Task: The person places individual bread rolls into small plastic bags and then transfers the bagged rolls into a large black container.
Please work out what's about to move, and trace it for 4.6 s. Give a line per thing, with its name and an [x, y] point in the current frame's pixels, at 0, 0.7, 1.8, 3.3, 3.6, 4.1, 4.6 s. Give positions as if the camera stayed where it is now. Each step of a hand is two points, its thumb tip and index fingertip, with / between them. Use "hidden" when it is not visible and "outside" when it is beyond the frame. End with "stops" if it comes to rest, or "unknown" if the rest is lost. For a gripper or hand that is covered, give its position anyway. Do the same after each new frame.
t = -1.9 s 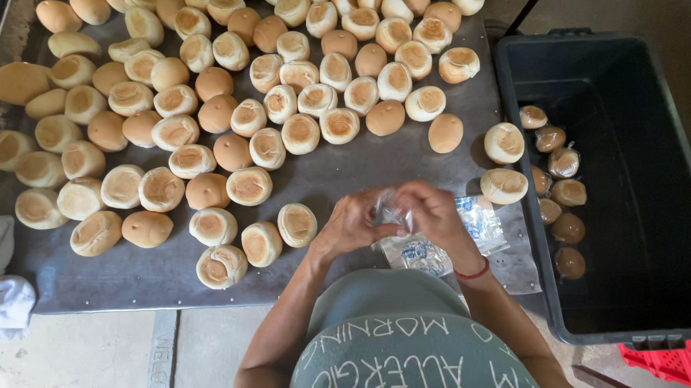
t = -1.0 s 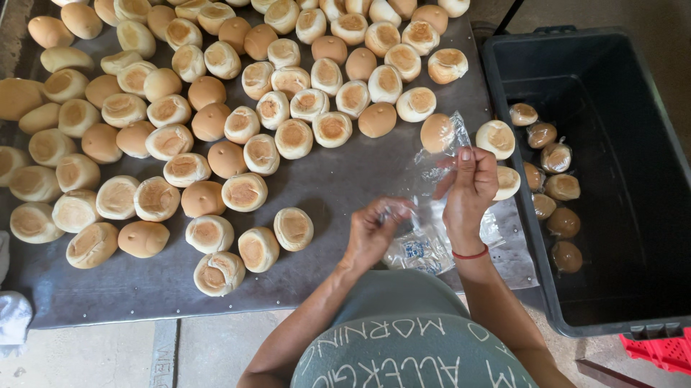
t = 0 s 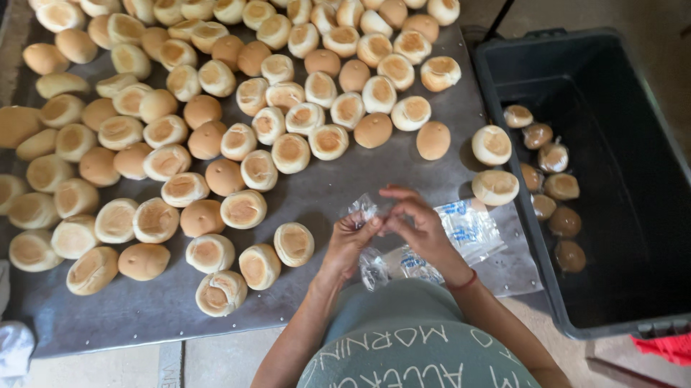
bread roll: [494, 186] [453, 183] [357, 203] [374, 217] [374, 214] [586, 137] hidden
clear plastic bag: [364, 210] [328, 192] [364, 198] [374, 208] [376, 210] [584, 138] hidden
clear plastic bag: [373, 268] hidden [337, 232] hidden hidden [361, 193] [373, 194]
left hand: [379, 221]/[382, 221] [343, 209]/[353, 192] [346, 193]/[363, 181] [371, 195]/[368, 188] [375, 194]/[374, 190] [353, 178]/[342, 125] [345, 197]/[331, 146]
right hand: [386, 223]/[390, 217] [469, 176]/[467, 165] [390, 196]/[393, 188] [380, 204]/[374, 192] [385, 197]/[382, 191] [548, 161]/[541, 164] [411, 167]/[405, 173]

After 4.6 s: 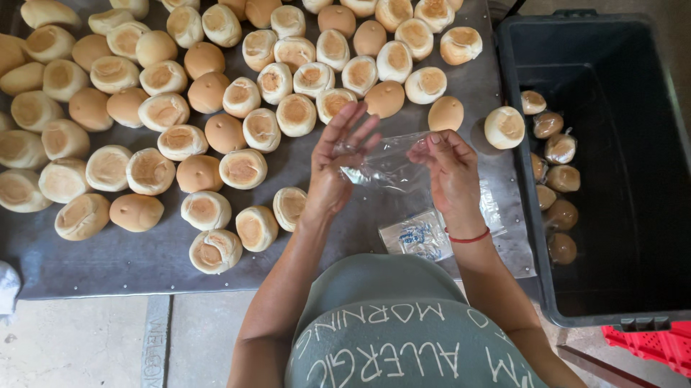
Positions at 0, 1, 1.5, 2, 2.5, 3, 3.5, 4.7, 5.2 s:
bread roll: [445, 115] [445, 115] [445, 115] [447, 111] [369, 165] [353, 180] [368, 232] [367, 238] [350, 208]
clear plastic bag: [389, 164] [383, 161] [373, 157] [301, 171] [349, 209] [349, 186] [365, 225] [366, 235] [350, 206]
left hand: [360, 163]/[352, 106] [394, 172]/[389, 171] [371, 166]/[371, 168] [323, 188]/[332, 167] [365, 191]/[358, 154] [345, 188]/[341, 152] [351, 189]/[349, 181] [366, 200]/[370, 202] [361, 181]/[365, 180]
right hand: [433, 140]/[425, 146] [397, 171]/[407, 140] [401, 161]/[404, 163] [431, 117]/[465, 114] [379, 174]/[380, 134] [369, 197]/[364, 163] [392, 188]/[390, 191] [371, 184]/[367, 182] [368, 191]/[362, 178]

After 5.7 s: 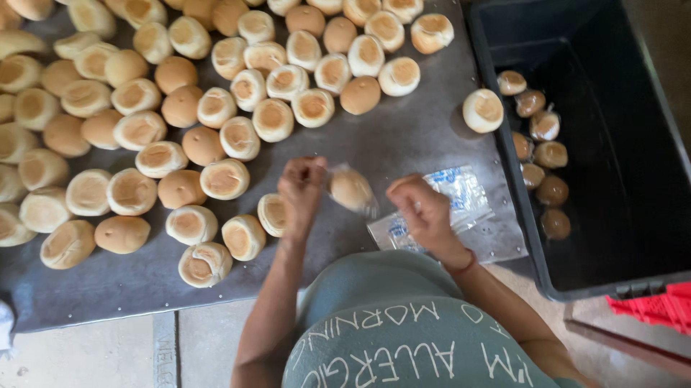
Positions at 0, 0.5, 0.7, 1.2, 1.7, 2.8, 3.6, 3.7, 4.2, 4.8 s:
bread roll: [350, 190] [451, 203] [524, 186] [533, 217] stops
clear plastic bag: [350, 190] [451, 203] [524, 186] [533, 217] stops
clear plastic bag: hidden hidden hidden hidden hidden [384, 156] [380, 129] [387, 127] [347, 174] [307, 169]
stack of blue-printed plastic bags: [458, 195] [458, 195] [458, 195] [385, 181] [367, 196] [375, 192] [330, 195] [329, 195] [322, 194] [322, 194]
stack of clear plastic bags: hidden hidden hidden [456, 200] [447, 185] [430, 181] stops
left hand: [322, 159]/[319, 162] [445, 189]/[442, 184] [436, 218]/[430, 182] [368, 180]/[363, 179] [352, 192]/[347, 199] [360, 159]/[360, 151] [333, 171]/[330, 153] [330, 185]/[323, 167] [332, 171]/[344, 160] [291, 164]/[305, 159]
right hand: [392, 195]/[394, 195] [474, 203]/[434, 198] [558, 204]/[519, 178] [525, 187]/[499, 187] [450, 200]/[447, 185] [419, 211]/[431, 195] [397, 127]/[407, 112] [406, 126]/[418, 110] [363, 153]/[367, 129] [293, 166]/[309, 173]

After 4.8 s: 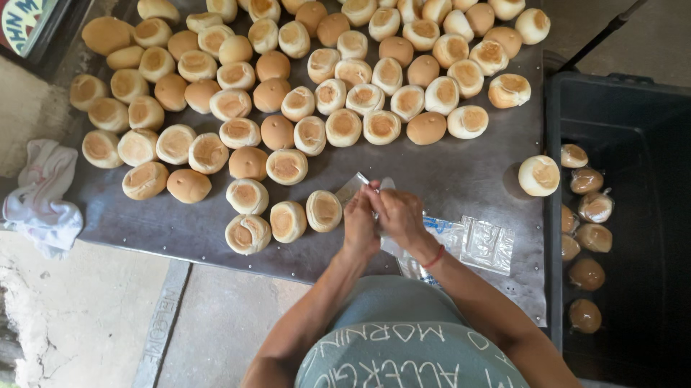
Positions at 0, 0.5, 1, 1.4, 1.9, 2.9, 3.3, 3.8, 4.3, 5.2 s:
bread roll: [539, 176] [539, 176] [539, 176] [539, 176] [491, 176] [373, 178] [391, 224] [392, 142] [402, 209] [453, 179]
clear plastic bag: [376, 199] [420, 192] [434, 173] [455, 154] [393, 164] [354, 182] [374, 210] [381, 142] [402, 203] [455, 176]
clear plastic bag: hidden hidden hidden hidden hidden hidden hidden hidden [323, 165] [390, 173]
left hand: [361, 191]/[375, 189] [407, 186]/[411, 181] [402, 164]/[404, 167] [402, 168]/[403, 172] [377, 194]/[385, 175] [380, 204]/[389, 160] [375, 187]/[380, 174] [379, 163]/[370, 166] [398, 191]/[395, 179] [405, 170]/[395, 152]
right hand: [367, 194]/[379, 204] [417, 167]/[415, 182] [435, 168]/[429, 178] [442, 171]/[444, 168] [496, 167]/[507, 159] [397, 205]/[392, 172] [411, 189]/[406, 192] [399, 179]/[402, 177] [411, 176]/[406, 175] [502, 180]/[498, 180]

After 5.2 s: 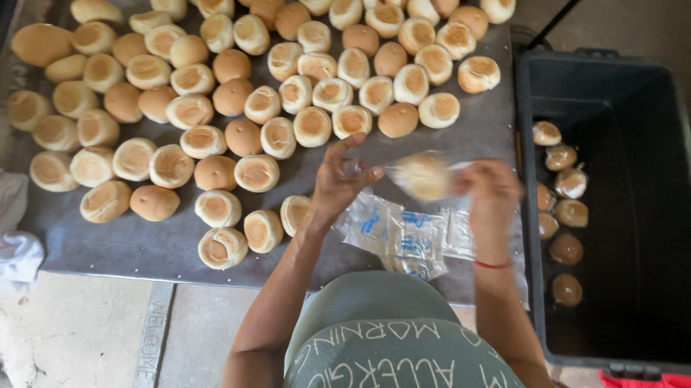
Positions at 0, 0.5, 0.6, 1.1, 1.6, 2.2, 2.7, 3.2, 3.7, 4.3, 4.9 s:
bread roll: [422, 177] [540, 157] stops
bread roll: [438, 110] [438, 110] [438, 110] [438, 110] [435, 89] [362, 181] [364, 193] [365, 122] [360, 218] [355, 210] [385, 194]
clear plastic bag: [422, 177] [540, 157] stops
clear plastic bag: [362, 169] [375, 183] [372, 169] [357, 211] [302, 184] [338, 192] [362, 196] [366, 130] [359, 216] [355, 207] [385, 194]
left hand: [377, 165]/[365, 146] [380, 160]/[376, 151] [364, 159]/[359, 150] [349, 194]/[351, 197] [323, 198]/[328, 178] [344, 196]/[341, 160] [352, 200]/[363, 186] [357, 178]/[356, 175] [359, 198]/[360, 196] [359, 190]/[360, 187] [353, 183]/[342, 161]
right hand: [473, 169]/[469, 169] [391, 171]/[386, 165] [396, 168]/[391, 164] [373, 187]/[374, 188] [420, 110]/[432, 79] [364, 202]/[368, 159] [370, 197]/[366, 170] [407, 169]/[405, 166] [366, 195]/[363, 193] [365, 196]/[358, 182] [425, 178]/[423, 178]

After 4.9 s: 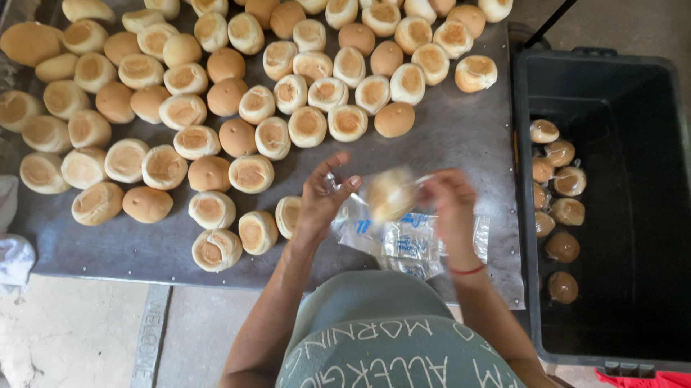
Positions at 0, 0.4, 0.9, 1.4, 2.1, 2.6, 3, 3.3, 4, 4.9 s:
bread roll: [391, 194] [594, 116] stops
bread roll: [394, 120] [394, 120] [394, 120] [406, 108] [361, 159] [357, 182] [378, 230] [394, 210] [373, 210] [418, 162]
clear plastic bag: [391, 194] [594, 116] stops
clear plastic bag: [343, 189] [372, 159] [375, 184] [343, 179] [343, 186] [356, 182] [375, 216] [396, 206] [376, 207] [403, 170]
left hand: [358, 181]/[348, 158] [389, 176]/[385, 165] [362, 180]/[362, 186] [329, 189]/[320, 176] [351, 186]/[338, 149] [350, 194]/[359, 156] [347, 187]/[342, 182] [358, 173]/[361, 172] [374, 186]/[376, 175] [392, 176]/[393, 175]
right hand: [432, 179]/[430, 179] [406, 197]/[410, 167] [396, 173]/[399, 172] [404, 117]/[418, 108] [370, 173]/[371, 142] [368, 195]/[361, 165] [393, 195]/[390, 198] [414, 176]/[408, 165] [389, 173]/[383, 169] [403, 186]/[405, 177]

